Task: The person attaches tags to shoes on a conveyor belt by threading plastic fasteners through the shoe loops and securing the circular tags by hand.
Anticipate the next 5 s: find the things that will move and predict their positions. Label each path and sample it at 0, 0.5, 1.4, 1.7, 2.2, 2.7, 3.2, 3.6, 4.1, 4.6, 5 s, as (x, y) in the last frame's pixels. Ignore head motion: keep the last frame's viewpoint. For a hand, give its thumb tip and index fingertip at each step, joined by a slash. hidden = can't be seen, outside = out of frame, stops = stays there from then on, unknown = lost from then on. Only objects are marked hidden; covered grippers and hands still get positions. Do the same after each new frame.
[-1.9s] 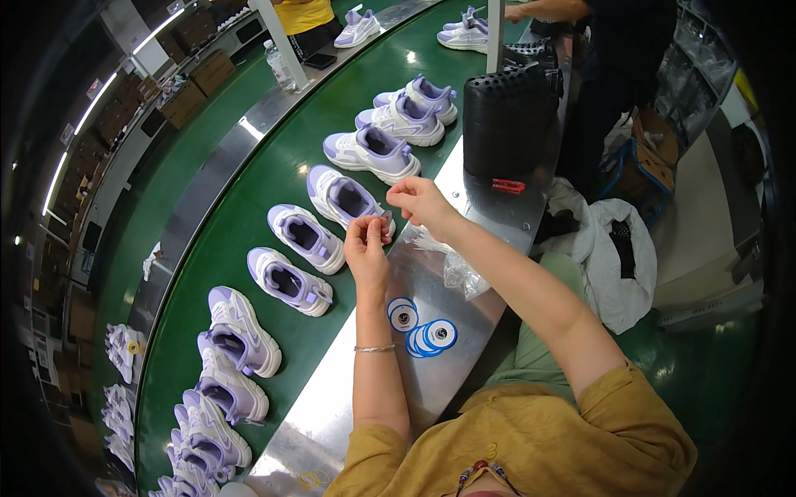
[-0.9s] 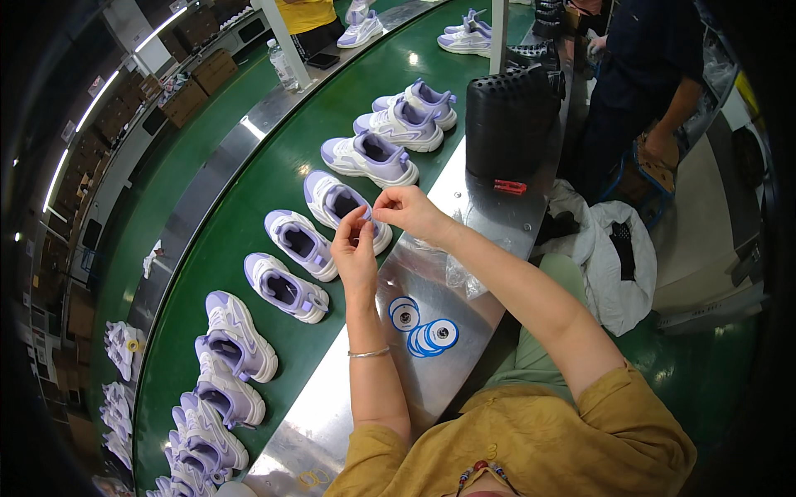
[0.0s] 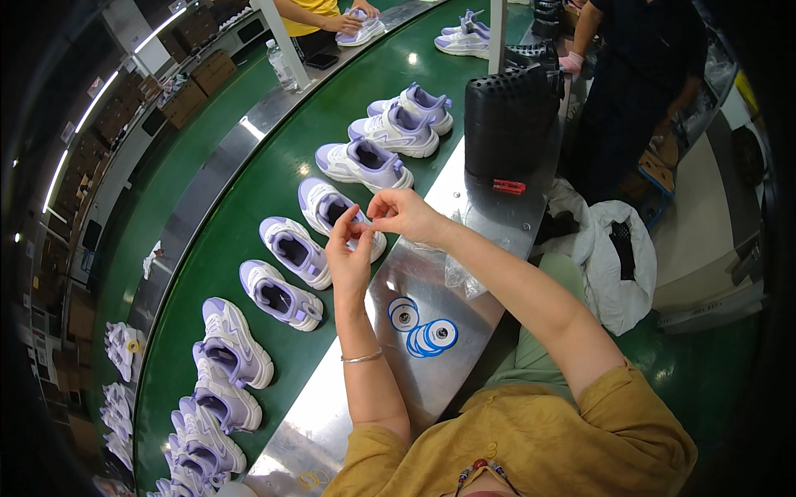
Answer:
round blue and white tag: (440, 333) (440, 333) (440, 333) (440, 333) (440, 333) (440, 333) (440, 333) (440, 333) (455, 310) (454, 287) (450, 238)
thin clear plastic fastener: hidden hidden hidden hidden hidden (476, 174) (491, 157) (490, 147) hidden hidden hidden
left hand: (370, 232)/(358, 208) (364, 228)/(344, 223) (465, 237)/(463, 216) (477, 243)/(478, 224) (480, 244)/(481, 225) (484, 240)/(484, 221) (486, 236)/(485, 220) (439, 196)/(433, 183) (421, 185)/(415, 174) (425, 182)/(417, 172) (449, 187)/(444, 179)
right hand: (372, 227)/(372, 220) (395, 195)/(394, 189) (470, 190)/(474, 191) (470, 182)/(475, 185) (473, 162)/(477, 168) (469, 160)/(477, 169) (487, 128)/(496, 139) (491, 139)/(492, 146) (465, 295)/(465, 275) (467, 252)/(472, 251) (464, 200)/(471, 207)

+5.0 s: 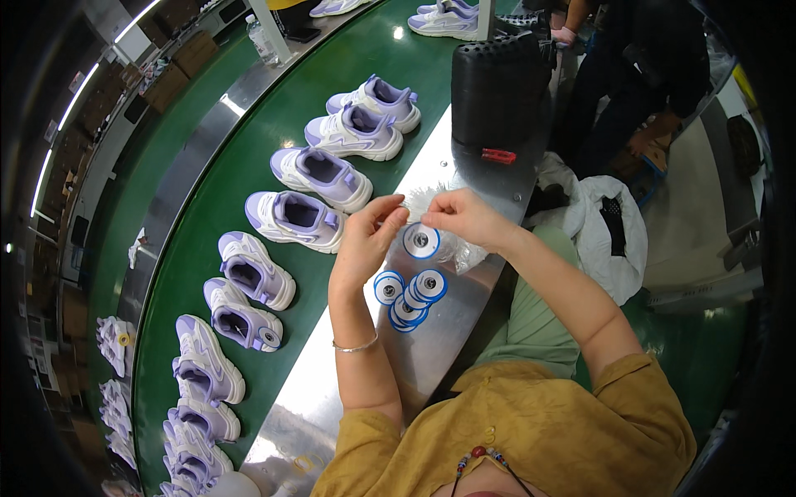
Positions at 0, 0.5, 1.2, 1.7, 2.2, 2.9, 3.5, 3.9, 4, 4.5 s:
round blue and white tag: (422, 240) (396, 190) (417, 179) (418, 175) (386, 171) (388, 159) (389, 150) hidden hidden hidden
thin clear plastic fastener: hidden hidden (416, 176) (411, 171) (398, 157) (391, 151) hidden hidden hidden (381, 125)
left hand: (405, 213)/(402, 199) (395, 191)/(391, 189) (402, 181)/(404, 186) (411, 181)/(409, 178) (395, 176)/(383, 164) (384, 174)/(362, 162) (386, 165)/(376, 154) (379, 160)/(378, 157) (377, 158)/(379, 157) (369, 148)/(373, 151)
right hand: (424, 224)/(432, 231) (430, 188)/(417, 180) (422, 180)/(414, 167) (418, 179)/(412, 181) (412, 151)/(417, 153) (396, 144)/(397, 144) (392, 145)/(391, 145) (390, 151)/(391, 150) (390, 151)/(390, 150) (398, 125)/(390, 120)

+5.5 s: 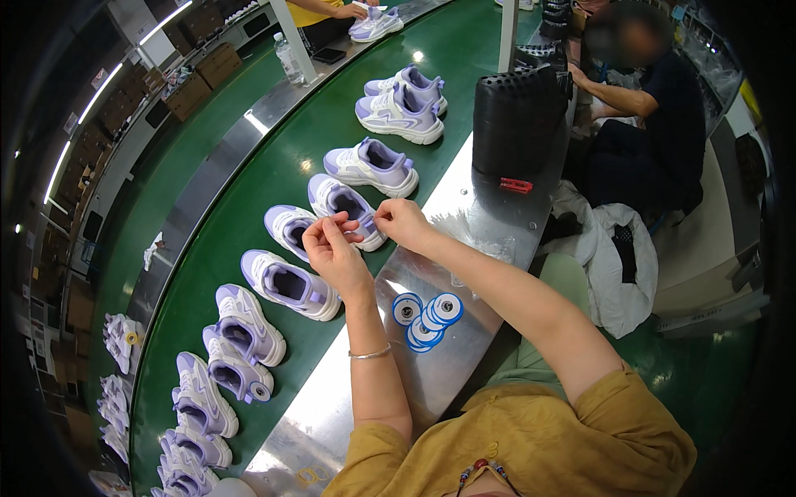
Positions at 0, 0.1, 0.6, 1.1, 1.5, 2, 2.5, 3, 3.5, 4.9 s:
white and purple sneaker: (346, 211) (347, 210) (345, 208) (346, 206) (348, 206) (351, 206) (345, 196) (351, 194) stops
round blue and white tag: (446, 307) (446, 307) (446, 307) (446, 307) (446, 307) (446, 307) (446, 307) (446, 307) hidden (462, 247)
left hand: (326, 220)/(331, 221) (329, 218)/(333, 219) (359, 213)/(359, 205) (366, 208)/(359, 199) (369, 209)/(360, 199) (365, 208)/(343, 200) (394, 205)/(364, 191) (456, 205)/(449, 189) (489, 230)/(493, 209) (445, 180)/(436, 166)
right hand: (378, 222)/(378, 220) (381, 219)/(381, 218) (378, 201)/(377, 202) (371, 203)/(368, 203) (374, 204)/(371, 196) (396, 175)/(396, 169) (481, 165)/(479, 163) (464, 180)/(466, 178) (466, 163)/(466, 165) (475, 240)/(481, 238)

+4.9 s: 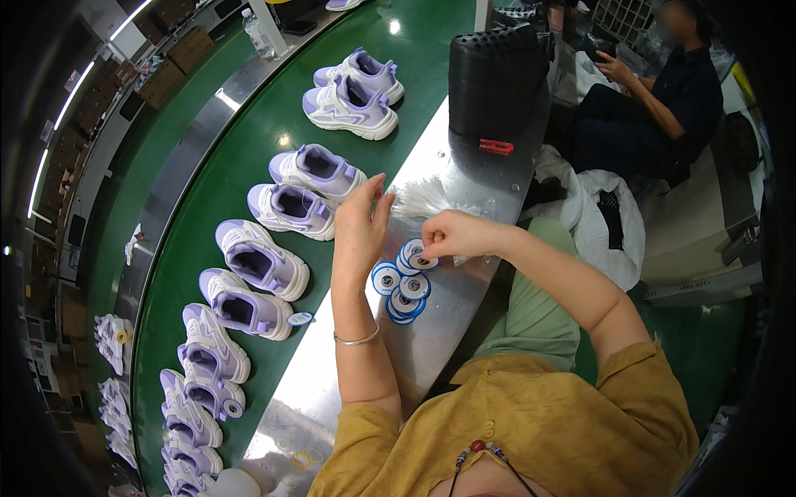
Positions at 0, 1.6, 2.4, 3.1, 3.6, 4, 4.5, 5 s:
round blue and white tag: (422, 255) (427, 171) (417, 159) (415, 158) (418, 153) (401, 166) hidden hidden
left hand: (391, 197)/(381, 179) (425, 186)/(423, 186) (417, 159)/(409, 161) (418, 157)/(414, 156) (419, 151)/(415, 156) (400, 143)/(400, 145) (400, 141)/(401, 144) (376, 142)/(363, 136)
right hand: (429, 257)/(437, 253) (441, 163)/(444, 171) (430, 151)/(436, 153) (429, 155)/(430, 154) (432, 157)/(433, 157) (408, 113)/(409, 116) (384, 111)/(383, 114) (396, 117)/(395, 120)

